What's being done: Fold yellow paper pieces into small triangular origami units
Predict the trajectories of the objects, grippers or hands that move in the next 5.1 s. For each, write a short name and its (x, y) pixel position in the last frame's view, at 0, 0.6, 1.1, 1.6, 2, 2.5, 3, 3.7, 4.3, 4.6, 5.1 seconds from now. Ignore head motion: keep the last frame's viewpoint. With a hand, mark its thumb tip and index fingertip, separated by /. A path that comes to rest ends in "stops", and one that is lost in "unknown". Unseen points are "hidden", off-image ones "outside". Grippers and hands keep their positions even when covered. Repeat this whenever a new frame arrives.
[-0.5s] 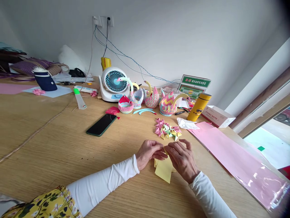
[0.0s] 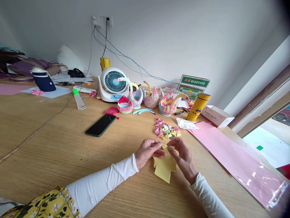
right hand: (169, 147)/(170, 139) (168, 147)/(167, 147) (168, 146)/(167, 150) (167, 147)/(166, 150) (167, 147)/(166, 150) (167, 148)/(166, 152) (167, 148)/(166, 153) (169, 146)/(169, 147) (167, 146)/(166, 148) stops

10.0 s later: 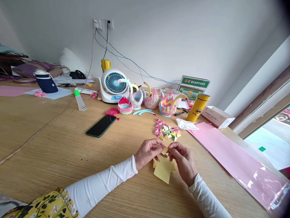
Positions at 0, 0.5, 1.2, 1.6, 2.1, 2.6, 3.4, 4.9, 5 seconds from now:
right hand: (169, 148)/(169, 149) (167, 149)/(168, 147) (168, 148)/(168, 144) (169, 147)/(168, 144) (170, 146)/(170, 145) (168, 146)/(166, 146) (162, 152)/(163, 148) (163, 149)/(162, 154) (164, 149)/(164, 154)

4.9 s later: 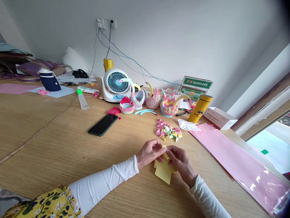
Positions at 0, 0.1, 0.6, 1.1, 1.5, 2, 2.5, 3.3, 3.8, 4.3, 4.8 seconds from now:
left hand: (169, 149)/(163, 150) (169, 150)/(163, 150) (165, 150)/(167, 153) (165, 151)/(169, 154) (165, 154)/(171, 152) (169, 150)/(170, 150) (168, 148)/(166, 149) (166, 143)/(165, 148) (166, 148)/(168, 149) stops
right hand: (165, 150)/(164, 154) (166, 149)/(165, 154) (168, 147)/(166, 154) (165, 149)/(164, 152) (166, 149)/(164, 151) (167, 149)/(168, 150) (169, 147)/(168, 145) (168, 149)/(170, 141) (169, 148)/(169, 143) (169, 149)/(169, 145) (169, 149)/(169, 146)

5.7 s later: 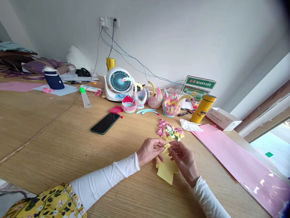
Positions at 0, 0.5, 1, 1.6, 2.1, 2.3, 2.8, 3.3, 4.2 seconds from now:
right hand: (169, 148)/(169, 145) (167, 149)/(168, 146) (168, 148)/(167, 151) (166, 148)/(168, 152) (169, 147)/(170, 151) (169, 147)/(169, 150) (168, 147)/(167, 147) (166, 151)/(163, 144) (169, 150)/(163, 144)

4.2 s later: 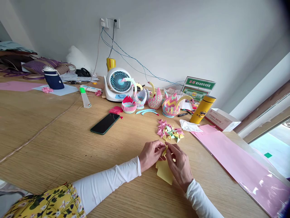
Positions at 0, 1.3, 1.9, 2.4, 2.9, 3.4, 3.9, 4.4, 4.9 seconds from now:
right hand: (168, 150)/(162, 144) (168, 149)/(167, 148) (172, 152)/(168, 153) (169, 148)/(167, 149) (167, 149)/(166, 149) (167, 150)/(166, 150) (166, 150)/(166, 152) (168, 152)/(170, 152) (167, 150)/(169, 151)

